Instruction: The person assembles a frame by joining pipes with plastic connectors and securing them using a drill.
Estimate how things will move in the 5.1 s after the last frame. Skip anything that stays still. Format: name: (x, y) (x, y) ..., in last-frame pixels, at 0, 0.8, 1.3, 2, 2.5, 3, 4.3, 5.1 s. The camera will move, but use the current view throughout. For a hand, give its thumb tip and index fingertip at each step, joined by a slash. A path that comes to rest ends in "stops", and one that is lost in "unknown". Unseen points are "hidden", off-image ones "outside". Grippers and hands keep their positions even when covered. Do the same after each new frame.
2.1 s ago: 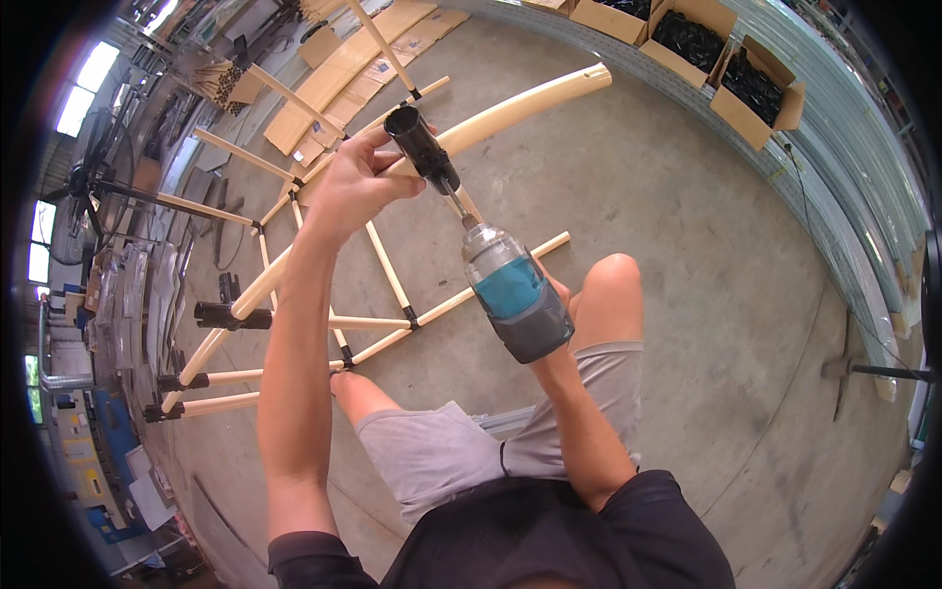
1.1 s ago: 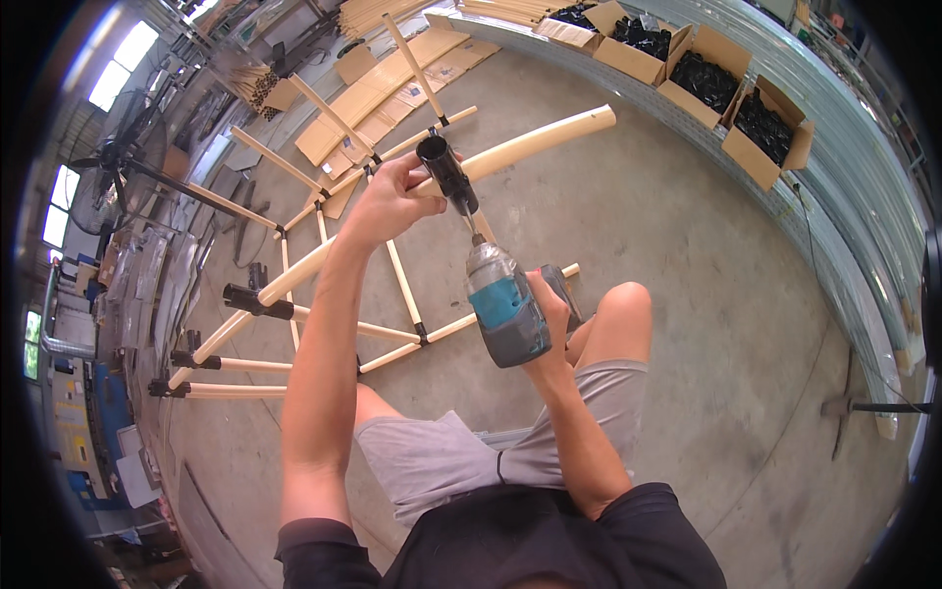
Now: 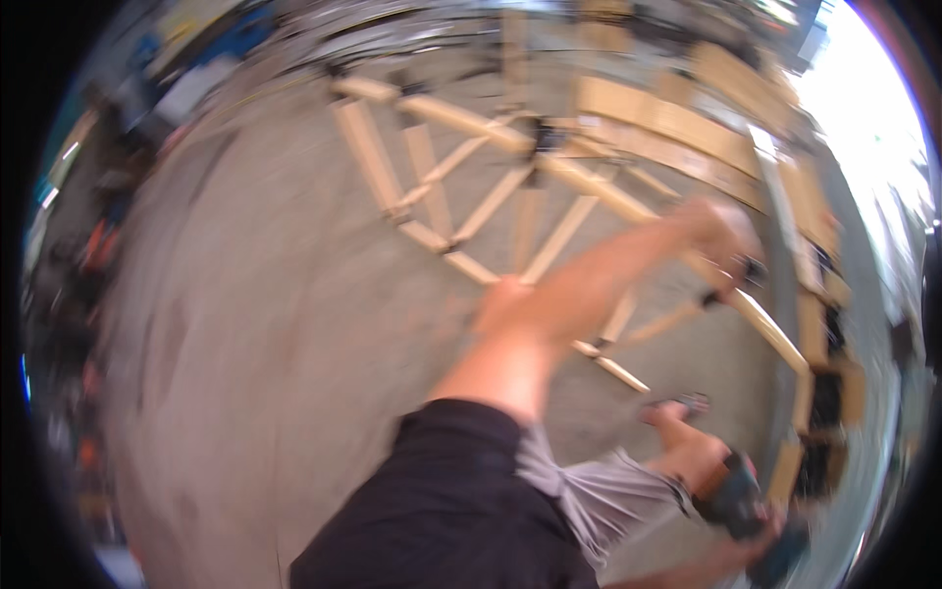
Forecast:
teal cordless drill: (758, 523) (707, 514) (744, 499) (804, 412) (807, 338) (781, 310) (804, 339) (782, 313)
beige pipe frame with black joints: (530, 221) (455, 164) (628, 224) (641, 226) (687, 227) (683, 209) (590, 222) (604, 211)
left hand: (718, 308)/(728, 290) (802, 360)/(771, 332) (784, 352)/(758, 351) (735, 326)/(729, 336) (730, 364)/(735, 371) (713, 380)/(707, 391) (535, 377)/(496, 356) (685, 270)/(677, 265)
right hand: (759, 485)/(765, 472) (695, 500)/(696, 501) (723, 498)/(723, 503) (780, 415)/(781, 417) (784, 346)/(784, 347) (760, 315)/(762, 313) (762, 334)/(766, 332) (762, 321)/(762, 322)

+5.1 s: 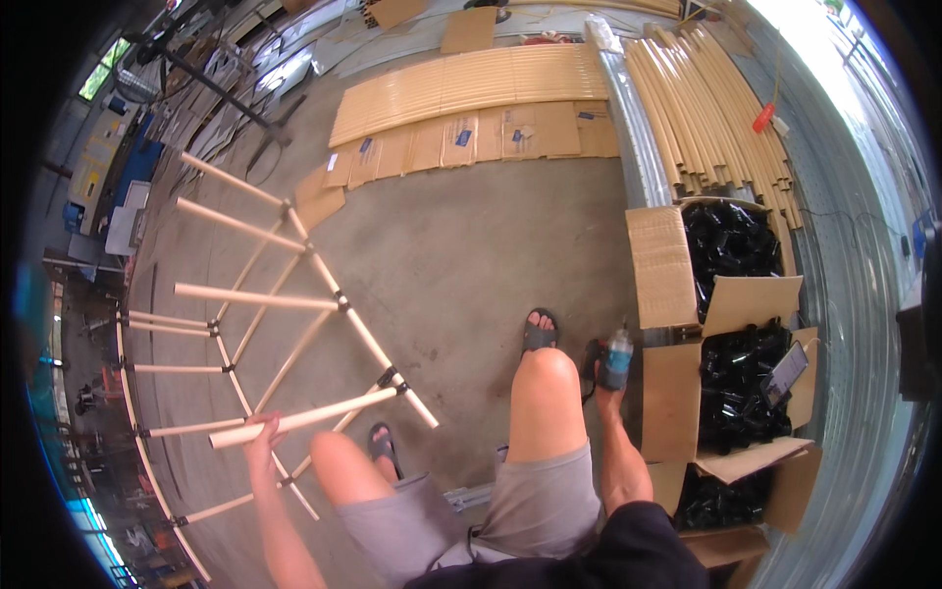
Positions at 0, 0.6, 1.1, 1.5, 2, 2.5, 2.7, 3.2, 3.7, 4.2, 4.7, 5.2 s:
teal cordless drill: (614, 362) (618, 369) (607, 308) (596, 259) (574, 264) stops
beige pipe frame with black joints: (258, 346) (243, 359) (238, 360) (247, 341) (239, 302) (246, 304) (234, 309) (227, 342) (230, 431) stops
long beige pipe: (471, 110) (471, 110) (471, 110) (471, 110) (471, 110) (449, 133) (455, 132) (413, 56) (444, 194) (266, 482) (372, 552) (378, 434)
left hand: (276, 422)/(271, 417) (273, 470)/(266, 467) (286, 479)/(279, 476) (296, 476)/(295, 473) (298, 332)/(300, 334) (294, 349)/(297, 357) (302, 362)/(305, 370) (318, 390)/(320, 392) (345, 410)/(334, 399) outside (411, 570)/(400, 553) (412, 418)/(415, 423)
right hand: (596, 363)/(606, 359) (610, 389)/(617, 387) (619, 337)/(640, 337) (586, 273)/(613, 269) (535, 155)/(542, 147) (512, 129)/(511, 121) (516, 127)/(513, 118) (438, 61)/(446, 48) (565, 232)/(587, 239) (685, 393)/(695, 374) (459, 395)/(405, 372) (644, 379)/(649, 355)

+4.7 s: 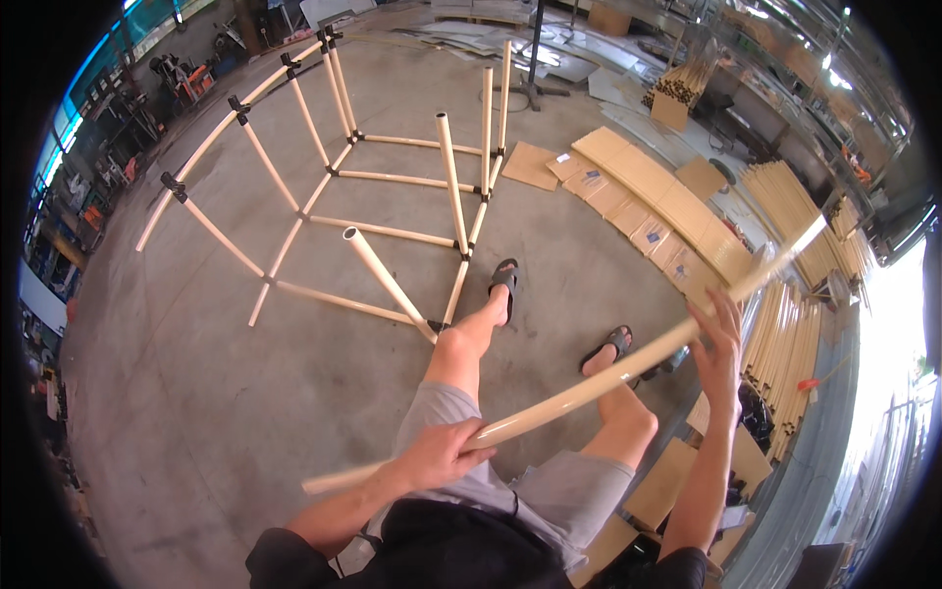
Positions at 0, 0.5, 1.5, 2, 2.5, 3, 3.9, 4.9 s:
long beige pipe: (589, 390) (542, 337) (528, 337) (533, 335) (532, 345) (538, 330) (540, 336) (540, 378)
left hand: (495, 452)/(490, 432) (558, 350)/(547, 356) (525, 351)/(515, 359) (528, 355)/(517, 360) (526, 362)/(517, 366) (525, 347)/(522, 349) (528, 353)/(525, 343) (551, 389)/(536, 389)
right hand: (695, 339)/(698, 309) (674, 444)/(683, 434) (565, 533)/(565, 533) (545, 565)/(544, 566) (544, 566)/(541, 566) (516, 555)/(512, 554) outside (590, 574)/(585, 585)

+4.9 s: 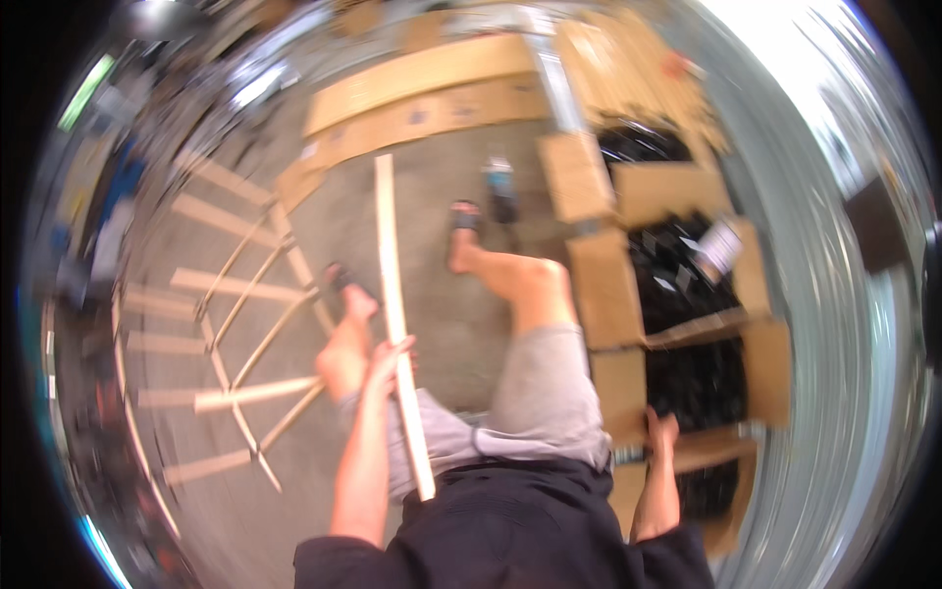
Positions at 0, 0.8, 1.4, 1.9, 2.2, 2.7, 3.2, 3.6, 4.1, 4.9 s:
black pipe connector: hidden hidden (578, 321) (424, 358) (409, 365) (406, 369) (412, 413) (414, 431) (427, 449) (364, 458)
left hand: (414, 333)/(411, 342) (434, 337)/(436, 344) (433, 363)/(404, 348) (431, 379)/(425, 347) (410, 378)/(411, 357) (406, 377)/(409, 364) (412, 414)/(407, 395) (421, 445)/(423, 431) (420, 460)/(436, 446) (373, 471)/(374, 448)
right hand: (654, 405)/(664, 415) (679, 400)/(682, 407) (571, 343)/(581, 319) (445, 373)/(441, 343) (428, 381)/(428, 368) (423, 381)/(424, 367) (428, 413)/(429, 398) (429, 430)/(425, 418) (440, 407)/(431, 394) (408, 357)/(392, 346)

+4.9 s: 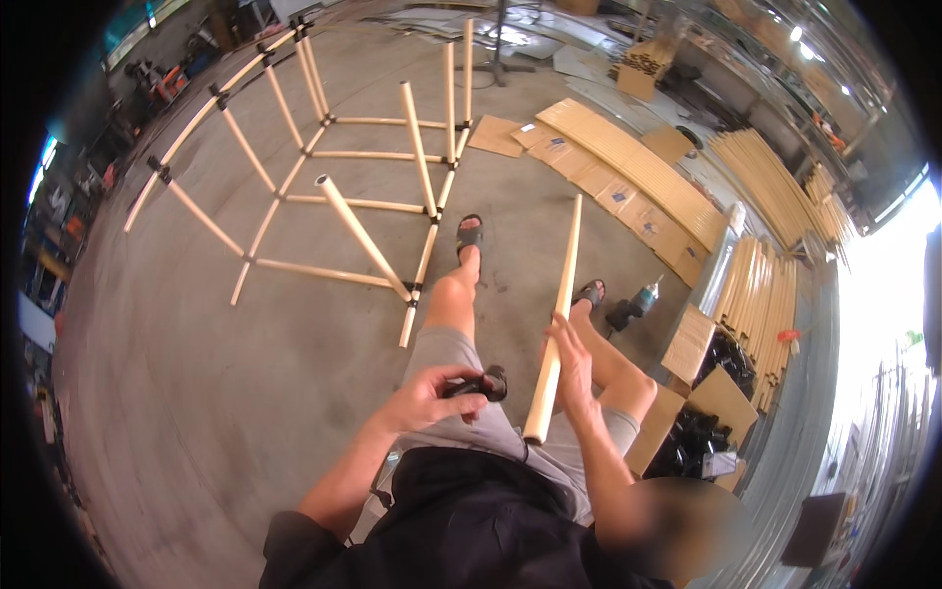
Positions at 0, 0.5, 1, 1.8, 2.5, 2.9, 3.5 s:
long beige pipe: (559, 324) (626, 283) (653, 301) (652, 320) (643, 274) (612, 232) (619, 229)
black pipe connector: (480, 386) (564, 252) (605, 284) (608, 309) (638, 261) (690, 254) (720, 251)
left hand: (482, 403)/(492, 386) (560, 264)/(564, 254) (605, 297)/(608, 280) (591, 325)/(615, 295) (632, 287)/(647, 236) (703, 280)/(708, 222) (733, 271)/(731, 226)
right hand: (549, 350)/(550, 333) (598, 306)/(605, 245) (623, 302)/(639, 268) (624, 329)/(634, 297) (614, 273)/(631, 221) (600, 236)/(608, 189) (614, 239)/(614, 194)

